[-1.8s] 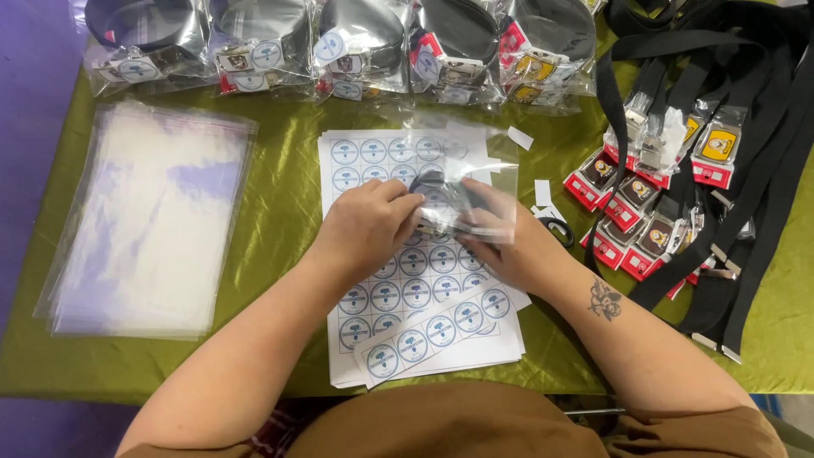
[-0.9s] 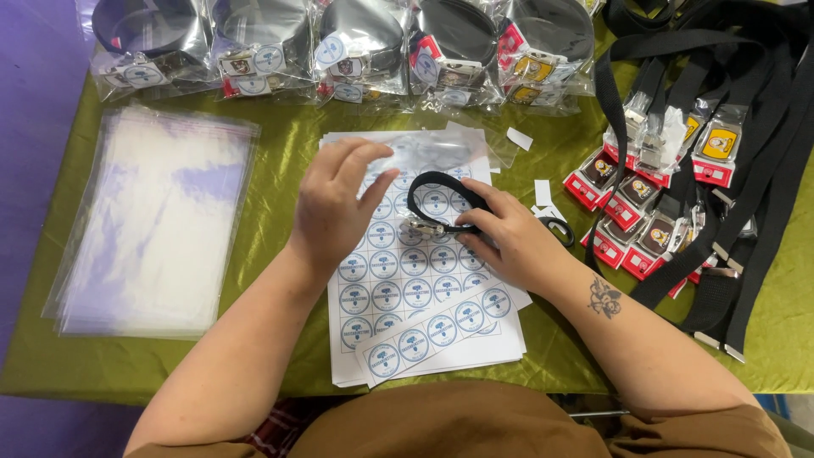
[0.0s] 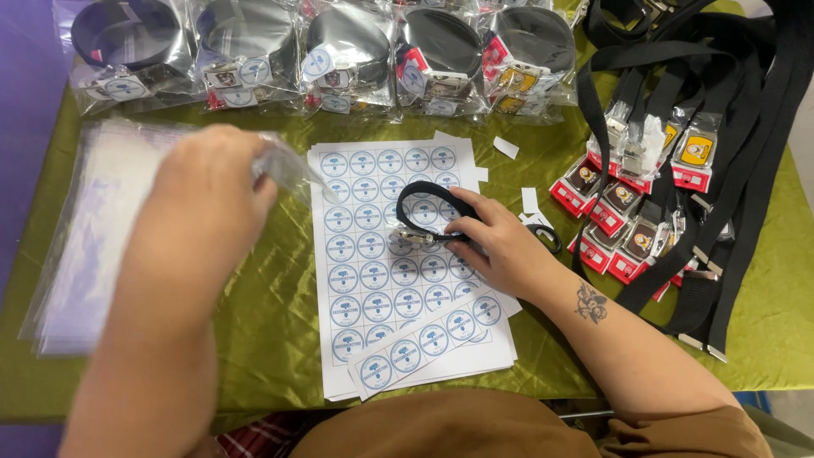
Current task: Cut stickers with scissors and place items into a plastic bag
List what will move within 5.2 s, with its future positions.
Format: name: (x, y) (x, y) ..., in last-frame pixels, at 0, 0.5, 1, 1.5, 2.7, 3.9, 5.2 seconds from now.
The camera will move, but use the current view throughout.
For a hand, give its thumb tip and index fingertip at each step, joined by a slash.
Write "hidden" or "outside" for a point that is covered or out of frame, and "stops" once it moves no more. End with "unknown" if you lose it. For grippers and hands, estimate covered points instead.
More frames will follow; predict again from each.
coiled black belt with metal buckle: (431, 212) (429, 214) (424, 219) (451, 188) (428, 193) (422, 196) (427, 201)
clear plastic bag: (293, 168) (311, 139) (329, 109) (328, 167) (366, 178) (457, 216) (479, 233)
right hand: (452, 246)/(451, 233) (449, 244)/(447, 233) (454, 231)/(444, 224) (483, 216)/(478, 200) (463, 222)/(456, 212) (439, 232)/(436, 209) (436, 256)/(436, 243)

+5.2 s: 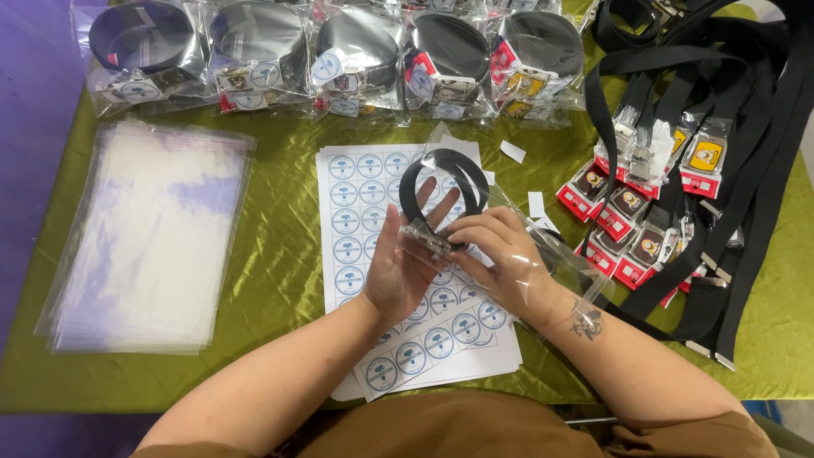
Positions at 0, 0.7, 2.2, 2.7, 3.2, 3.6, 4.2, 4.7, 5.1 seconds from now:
coiled black belt with metal buckle: (441, 197) (432, 197) (398, 191) (358, 179) stops
clear plastic bag: (493, 229) (488, 223) (439, 209) (410, 179) stops
black-handled scissors: (547, 238) (547, 238) hidden (513, 237) (529, 230) (531, 207) (516, 228) (502, 234) (474, 284)
strip of five round blue stickers: (439, 342) (439, 342) (439, 342) (439, 342) (422, 310) (412, 248) (411, 210) (365, 223) (363, 218)
left hand: (388, 204)/(436, 179) (384, 206)/(425, 179) (402, 249)/(397, 169) (413, 261)/(385, 229) (419, 316)/(407, 291) (414, 239)/(425, 231) (435, 239)/(429, 238) (417, 234)/(424, 234) (408, 234)/(412, 225)
right hand: (448, 252)/(449, 240) (451, 252)/(444, 236) (452, 225)/(439, 218) (529, 240)/(536, 233) (554, 243)/(551, 225) (513, 244)/(507, 220) (480, 251)/(490, 236) (476, 258)/(477, 249) (459, 310)/(461, 292)

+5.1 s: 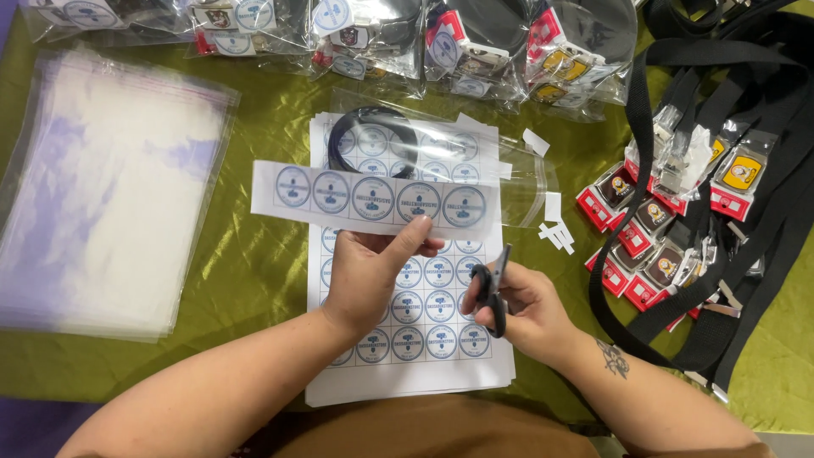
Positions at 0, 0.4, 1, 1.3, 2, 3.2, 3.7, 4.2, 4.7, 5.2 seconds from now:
black-handled scissors: (492, 288) (581, 224) (553, 241) (537, 262) (490, 304) (487, 293) (484, 291) (483, 289) (488, 288) (490, 287)
strip of five round blue stickers: (374, 198) (477, 298) (416, 264) (384, 247) (366, 259) (371, 262) (369, 261) (368, 260) (375, 271) (378, 272)
left hand: (426, 224)/(429, 212) (448, 312)/(442, 322) (488, 281)/(481, 274) (451, 258)/(454, 277) (452, 256)/(433, 240) (448, 263)/(429, 239) (445, 263)/(427, 237) (444, 265)/(426, 235) (454, 274)/(439, 237) (453, 288)/(448, 245)
right hand: (471, 315)/(474, 292) (578, 227)/(545, 221) (508, 252)/(511, 256) (495, 279)/(495, 270) (485, 341)/(454, 305) (476, 327)/(459, 310) (468, 320)/(463, 316) (463, 313)/(465, 320) (468, 313)/(468, 316) (472, 311)/(471, 313)

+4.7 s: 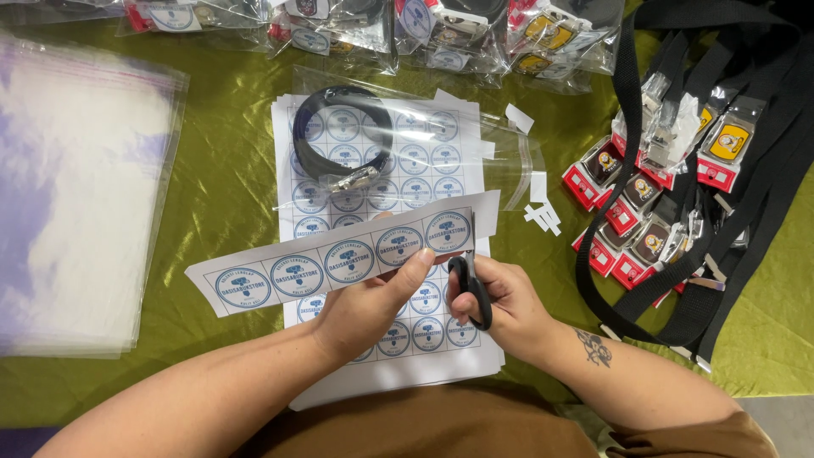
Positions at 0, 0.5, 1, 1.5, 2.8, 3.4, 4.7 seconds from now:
black-handled scissors: (471, 271) (473, 270) (476, 267) (457, 276) (455, 287) (453, 282) (457, 278)
strip of five round blue stickers: (348, 261) (352, 261) (352, 255) (368, 157) (393, 164) (391, 163) (399, 164)
left hand: (434, 259)/(418, 218) (433, 275)/(427, 227) (432, 259)/(425, 227) (402, 219)/(389, 202) (417, 229)/(400, 226) (416, 229)/(400, 226) (426, 239)/(413, 205)
right hand: (450, 299)/(452, 300) (454, 297)/(454, 297) (455, 293)/(456, 296) (439, 304)/(446, 306) (443, 321)/(438, 310) (436, 313)/(441, 309) (437, 303)/(445, 307)

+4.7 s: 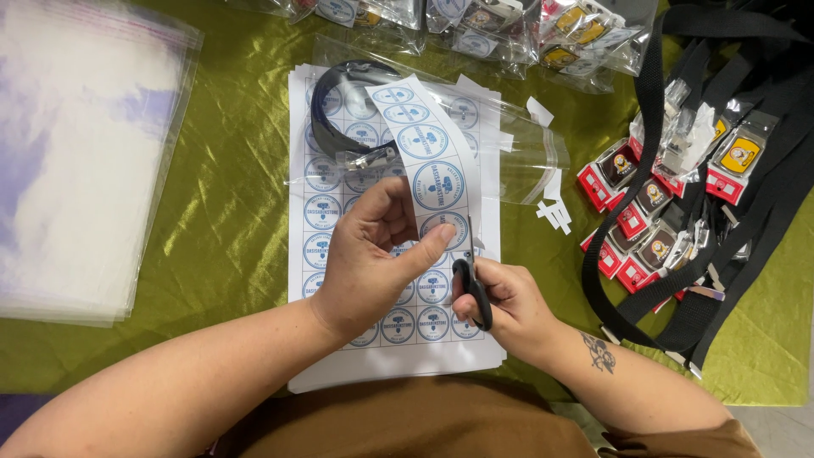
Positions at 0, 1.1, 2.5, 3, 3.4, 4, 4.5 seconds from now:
black-handled scissors: (472, 275) (479, 275) (485, 283) (474, 300) (473, 296) stops
strip of five round blue stickers: (426, 155) (444, 169) (442, 183) (411, 180) (411, 186) (420, 194) (428, 209)
left hand: (447, 234)/(436, 198) (460, 249)/(453, 213) (464, 261)/(458, 229) (441, 232)/(440, 215) (439, 235)/(439, 221) (444, 239)/(446, 220) (446, 251)/(450, 231)
right hand: (451, 299)/(457, 303) (461, 298)/(463, 299) (459, 299)/(465, 301) (448, 312)/(467, 311) (450, 306)/(468, 309) (449, 309)/(482, 308) (447, 308)/(471, 309)

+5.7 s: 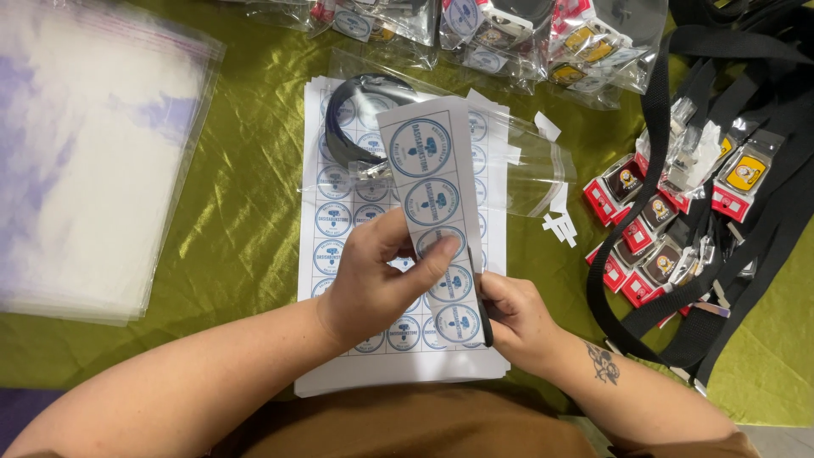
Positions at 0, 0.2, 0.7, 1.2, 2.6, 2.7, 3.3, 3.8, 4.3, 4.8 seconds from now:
strip of five round blue stickers: (439, 232) (441, 235) (447, 242) (452, 247) (449, 275) (452, 282) (455, 283) (462, 293) (455, 300) (457, 306)
left hand: (447, 246)/(448, 241) (450, 249)/(451, 243) (447, 253)/(447, 249) (454, 255)/(458, 245) (441, 244)/(442, 249) (445, 247)/(444, 253) (451, 252)/(430, 265) (459, 260)/(423, 276) (443, 244)/(429, 259) (449, 250)/(437, 260)

